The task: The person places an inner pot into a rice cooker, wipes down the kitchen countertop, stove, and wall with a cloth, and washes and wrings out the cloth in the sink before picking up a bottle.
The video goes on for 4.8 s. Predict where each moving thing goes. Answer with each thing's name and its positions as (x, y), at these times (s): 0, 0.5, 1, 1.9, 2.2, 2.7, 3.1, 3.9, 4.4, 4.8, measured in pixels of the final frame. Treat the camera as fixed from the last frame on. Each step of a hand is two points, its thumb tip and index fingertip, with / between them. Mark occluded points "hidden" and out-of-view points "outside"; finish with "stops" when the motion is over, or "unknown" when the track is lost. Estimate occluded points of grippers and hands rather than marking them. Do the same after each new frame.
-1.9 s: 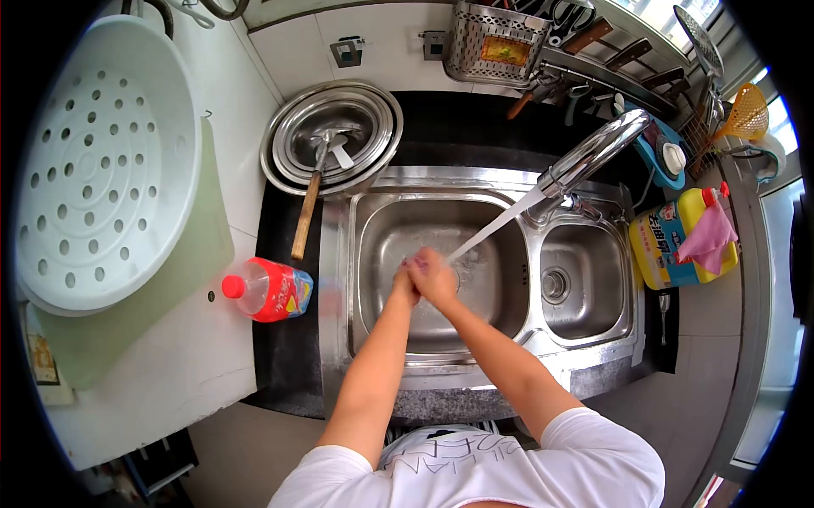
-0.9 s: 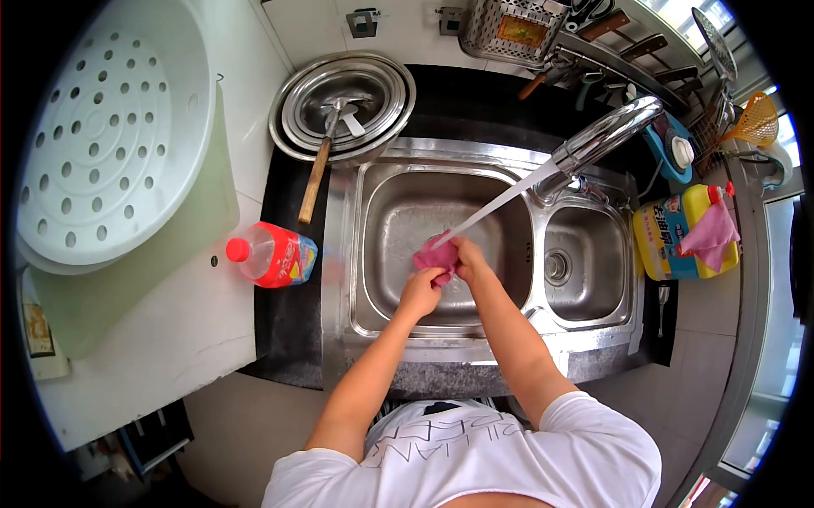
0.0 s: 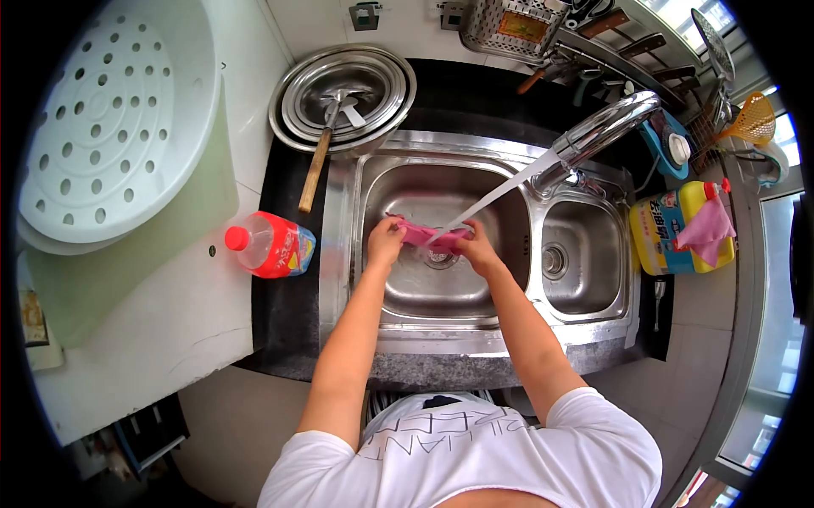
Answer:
pink cleaning cloth: (431, 237) (425, 236) (422, 237) (443, 244) (439, 237) (458, 238) (465, 243) (462, 254) (455, 247) (450, 241)
left hand: (403, 224)/(402, 218) (402, 221)/(403, 217) (430, 215)/(446, 221) (435, 211)/(442, 215) (453, 226)/(447, 225) (466, 224)/(464, 208) (453, 223)/(451, 217) (477, 257)/(477, 245) (476, 256)/(469, 248) (469, 240)/(476, 230)
right hand: (457, 234)/(457, 224) (441, 225)/(433, 220) (425, 227)/(428, 226) (458, 224)/(460, 223) (573, 211)/(587, 203) (495, 248)/(527, 204) (479, 248)/(483, 217) (496, 257)/(485, 231) (481, 239)/(484, 231) (471, 257)/(474, 250)

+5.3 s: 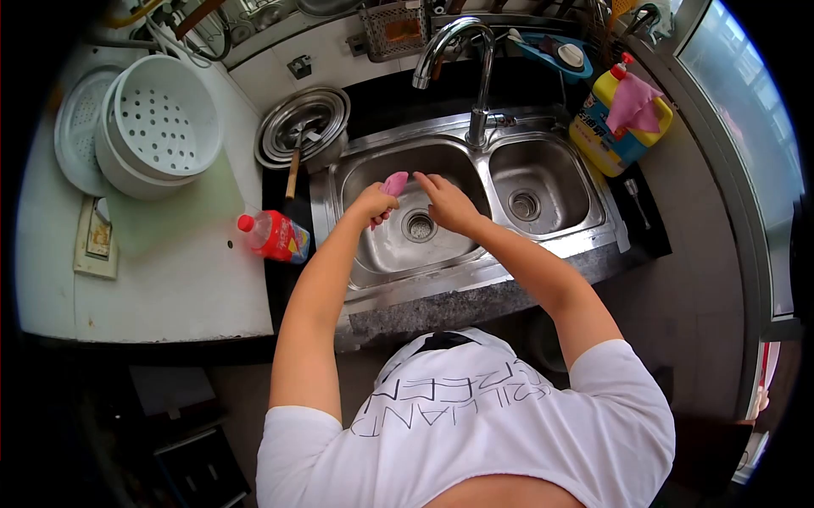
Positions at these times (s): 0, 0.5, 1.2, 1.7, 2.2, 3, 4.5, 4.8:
pink cleaning cloth: (393, 189) (398, 187) (404, 184) (397, 195) (433, 209) (402, 218) (361, 188) (411, 225)
left hand: (396, 203)/(393, 195) (416, 184)/(409, 184) (398, 172)/(403, 164) (397, 206)/(384, 190) (367, 186)/(375, 189) (388, 178)/(393, 180) (333, 174)/(351, 156) (405, 182)/(412, 176)
right hand: (435, 203)/(417, 175) (411, 173)/(407, 166) (401, 197)/(401, 187) (413, 202)/(411, 202) (438, 185)/(429, 184) (410, 206)/(412, 183) (406, 249)/(400, 235) (413, 154)/(381, 152)

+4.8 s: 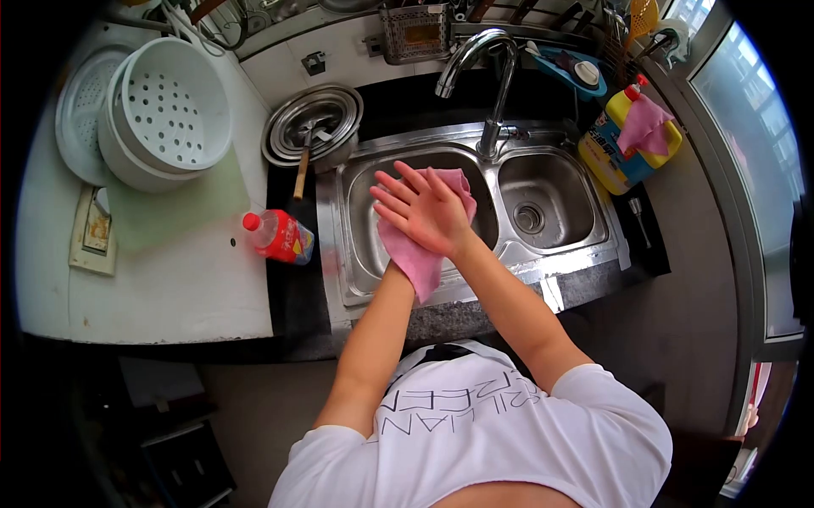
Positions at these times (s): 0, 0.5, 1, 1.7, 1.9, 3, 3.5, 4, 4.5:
pink cleaning cloth: (424, 235) (437, 240) (432, 236) (434, 216) (397, 232) (396, 251) (435, 213) (448, 224) (469, 247)
left hand: (420, 191)/(427, 185) (466, 208)/(461, 205) (462, 203)/(460, 200) (409, 143)/(440, 128) (403, 118)/(429, 106) (415, 225)/(409, 219) (435, 260)/(428, 259) (462, 265)/(456, 253) (359, 196)/(376, 208)
right hand: (433, 164)/(399, 159) (407, 152)/(415, 128) (363, 171)/(341, 161) (417, 192)/(401, 175) (419, 197)/(398, 181) (374, 244)/(368, 240) (438, 180)/(426, 192) (431, 236)/(413, 207) (444, 253)/(439, 243)

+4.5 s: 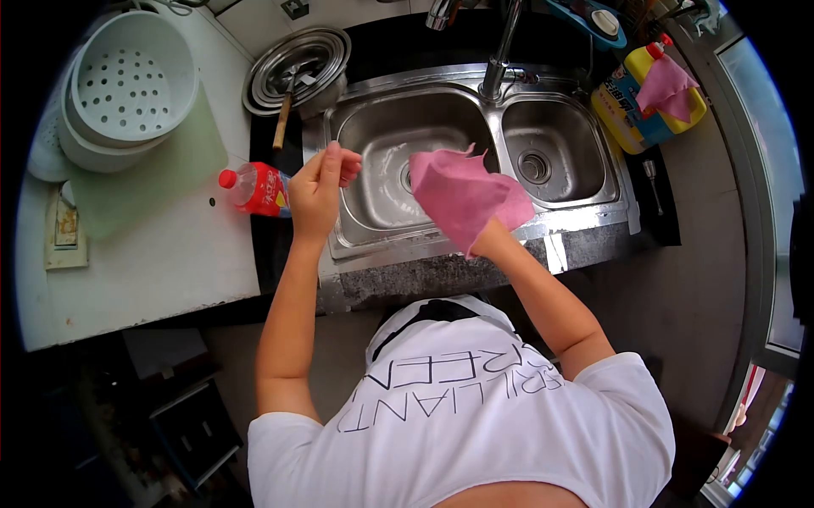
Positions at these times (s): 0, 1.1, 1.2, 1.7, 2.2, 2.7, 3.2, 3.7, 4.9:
pink cleaning cloth: (467, 197) (427, 251) (426, 254) (429, 258) stops
plastic iced tea bottle with red label: (259, 189) (259, 189) (259, 189) (259, 189) (259, 189) (259, 189) (258, 191) (363, 189) (420, 195)
left hand: (334, 144)/(356, 155) (428, 254)/(416, 223) (427, 256)/(416, 225) (425, 260)/(414, 230) (425, 259)/(415, 229) (377, 237)/(354, 212) (272, 191)/(241, 193) (338, 185)/(363, 174) (387, 174)/(419, 166)
right hand: (438, 203)/(432, 193) (438, 249)/(432, 223) stops

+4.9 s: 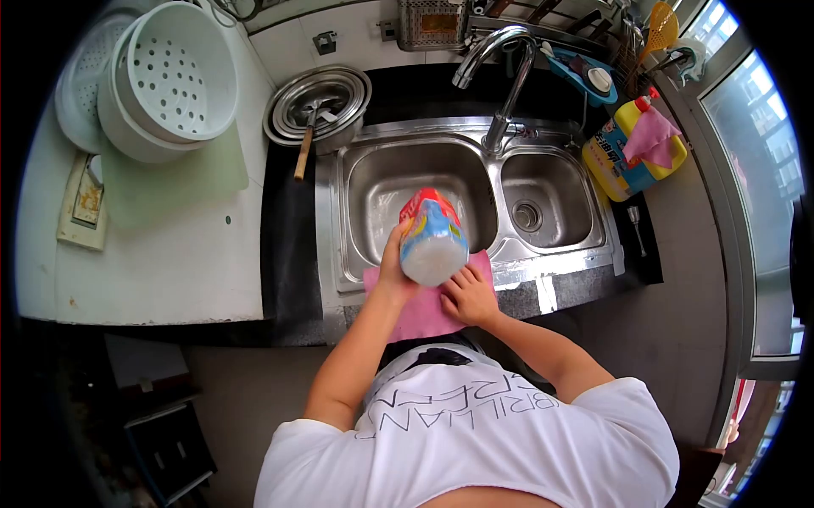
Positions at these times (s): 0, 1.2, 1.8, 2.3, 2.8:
plastic iced tea bottle with red label: (431, 235) (372, 296) (276, 475) outside outside
left hand: (404, 214)/(432, 209) (382, 310)/(349, 294) (290, 483)/(269, 487) outside outside
right hand: (445, 296)/(441, 272) (443, 295)/(438, 272) (347, 343)/(332, 329) outside outside

